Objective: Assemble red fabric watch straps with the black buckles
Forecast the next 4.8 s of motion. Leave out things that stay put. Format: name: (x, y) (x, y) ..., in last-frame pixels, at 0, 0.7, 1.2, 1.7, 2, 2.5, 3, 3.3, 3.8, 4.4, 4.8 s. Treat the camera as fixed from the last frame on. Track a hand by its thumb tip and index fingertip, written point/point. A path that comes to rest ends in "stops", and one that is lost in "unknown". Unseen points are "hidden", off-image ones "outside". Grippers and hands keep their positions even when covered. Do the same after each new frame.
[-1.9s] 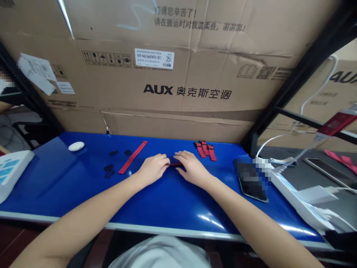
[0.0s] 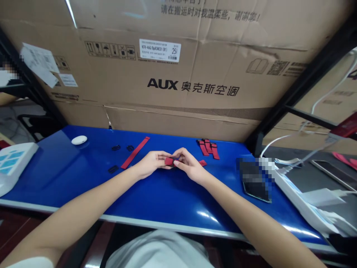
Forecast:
red fabric strap: (181, 162) (182, 165) (193, 166) (193, 163) (191, 163) (189, 166) (189, 167) (186, 166) (184, 167) (188, 164) (191, 166)
black plastic buckle: (130, 147) (130, 147) (135, 146) (133, 142) stops
left hand: (173, 163)/(174, 158) (169, 161)/(170, 157) (132, 147)/(127, 146) (130, 151)/(127, 152) (132, 150)/(131, 149) (170, 157)/(169, 153) (171, 162)/(176, 157) (173, 159)/(177, 155) (162, 147)/(162, 145) (136, 143)/(133, 141) (137, 143)/(135, 139)
right hand: (174, 161)/(173, 158) (173, 163)/(172, 159) (176, 164)/(178, 164) (177, 162)/(180, 164) (175, 162)/(179, 164) (176, 159)/(179, 161) (177, 162)/(180, 163) (176, 160)/(180, 159) (176, 158)/(177, 160) (182, 153)/(184, 156) (182, 152)/(185, 155)

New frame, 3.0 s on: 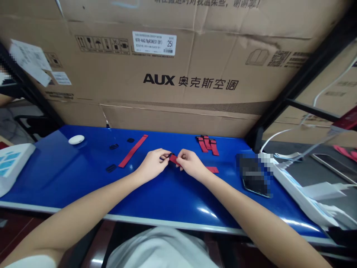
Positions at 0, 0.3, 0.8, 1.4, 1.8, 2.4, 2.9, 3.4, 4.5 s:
red fabric strap: (187, 164) (184, 163) (183, 164) (186, 161) (189, 164) (182, 157) (176, 150) (172, 148) (172, 150)
black plastic buckle: (131, 140) (131, 140) (131, 140) (129, 139) (129, 138) (169, 142) (169, 148) hidden hidden
left hand: (169, 159)/(174, 155) (171, 156)/(175, 153) (160, 144)/(159, 143) (134, 141)/(130, 139) (135, 141)/(132, 138) (171, 138)/(170, 139) (169, 145)/(168, 141) (171, 150)/(171, 145) (172, 149)/(172, 145)
right hand: (176, 160)/(178, 160) (174, 157)/(178, 157) (174, 156)/(175, 158) (180, 150)/(182, 153) (180, 150)/(183, 152) (173, 144)/(173, 146) (172, 146)/(174, 149) (173, 145)/(174, 143) (172, 144)/(175, 145)

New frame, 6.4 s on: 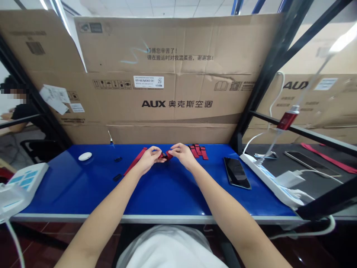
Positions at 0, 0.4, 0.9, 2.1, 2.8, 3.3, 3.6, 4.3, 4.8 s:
left hand: (163, 151)/(160, 151) (165, 154)/(162, 155) (165, 154)/(164, 155) (166, 157)/(163, 151) (163, 155)/(162, 152) (164, 166)/(165, 164) (166, 162)/(167, 161) (166, 163)/(163, 155) (165, 163)/(163, 155)
right hand: (169, 152)/(171, 150) (166, 155)/(169, 155) (166, 159)/(168, 157) (165, 159)/(164, 152) (164, 160)/(164, 156) (171, 158)/(172, 153) (171, 160)/(171, 153) (168, 162)/(171, 153) unknown

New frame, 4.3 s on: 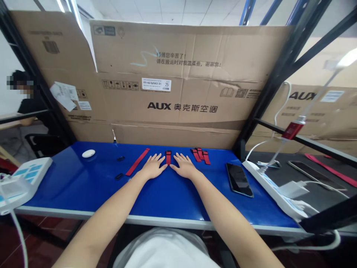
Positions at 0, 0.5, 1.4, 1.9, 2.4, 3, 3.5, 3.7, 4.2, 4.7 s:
red fabric strap: (168, 158) (168, 158) (169, 157) (190, 153) stops
red fabric strap: (138, 162) (138, 162) (140, 161) (166, 162) (172, 167) (174, 172) (183, 168) stops
black plastic buckle: (119, 176) (119, 176) (119, 176) (119, 176) (118, 175) (145, 166) hidden hidden hidden hidden
black plastic buckle: (121, 159) (121, 159) (121, 159) (121, 159) (121, 159) hidden hidden hidden (144, 156) (160, 157)
left hand: (168, 164)/(165, 156) (168, 164)/(165, 157) (157, 162)/(148, 157) (166, 171)/(172, 160) (120, 170)/(119, 168) (147, 170)/(147, 166) (143, 147)/(143, 147) unknown

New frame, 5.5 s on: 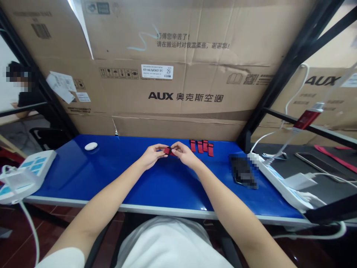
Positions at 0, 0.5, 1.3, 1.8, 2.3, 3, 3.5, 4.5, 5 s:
black plastic buckle: hidden (154, 157) (165, 151) (166, 154) (168, 154) hidden hidden (157, 152) hidden
left hand: (169, 153)/(167, 148) (157, 156)/(154, 152) (165, 151)/(167, 148) (167, 154)/(167, 146) (168, 152)/(167, 147) (170, 157)/(169, 152) (170, 156)/(171, 153) (160, 152)/(156, 150) (166, 147)/(163, 146)
right hand: (171, 151)/(170, 149) (173, 148)/(175, 150) (171, 153)/(173, 154) (171, 154)/(173, 154) (171, 153)/(173, 153) (170, 154)/(171, 154) (172, 157)/(174, 158) (178, 153)/(177, 152) (169, 152)/(170, 153)

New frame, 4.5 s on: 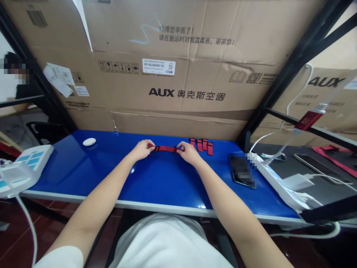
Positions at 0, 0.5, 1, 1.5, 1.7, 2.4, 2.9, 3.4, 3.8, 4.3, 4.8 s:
left hand: (159, 149)/(156, 147) (166, 144)/(163, 143) (170, 151)/(170, 149) (171, 155)/(170, 146) (171, 159)/(168, 149) (170, 152)/(168, 145) (169, 151)/(167, 144) (169, 148)/(166, 145) (163, 159)/(165, 156) (165, 157)/(166, 154) (163, 157)/(160, 147)
right hand: (177, 151)/(177, 150) (169, 150)/(170, 151) (168, 155)/(170, 157) (171, 150)/(171, 151) (170, 153)/(170, 154) (168, 154)/(167, 144) (169, 152)/(171, 145) (168, 153)/(168, 146) (172, 156)/(169, 147) (167, 157)/(170, 147) (165, 158)/(170, 146)

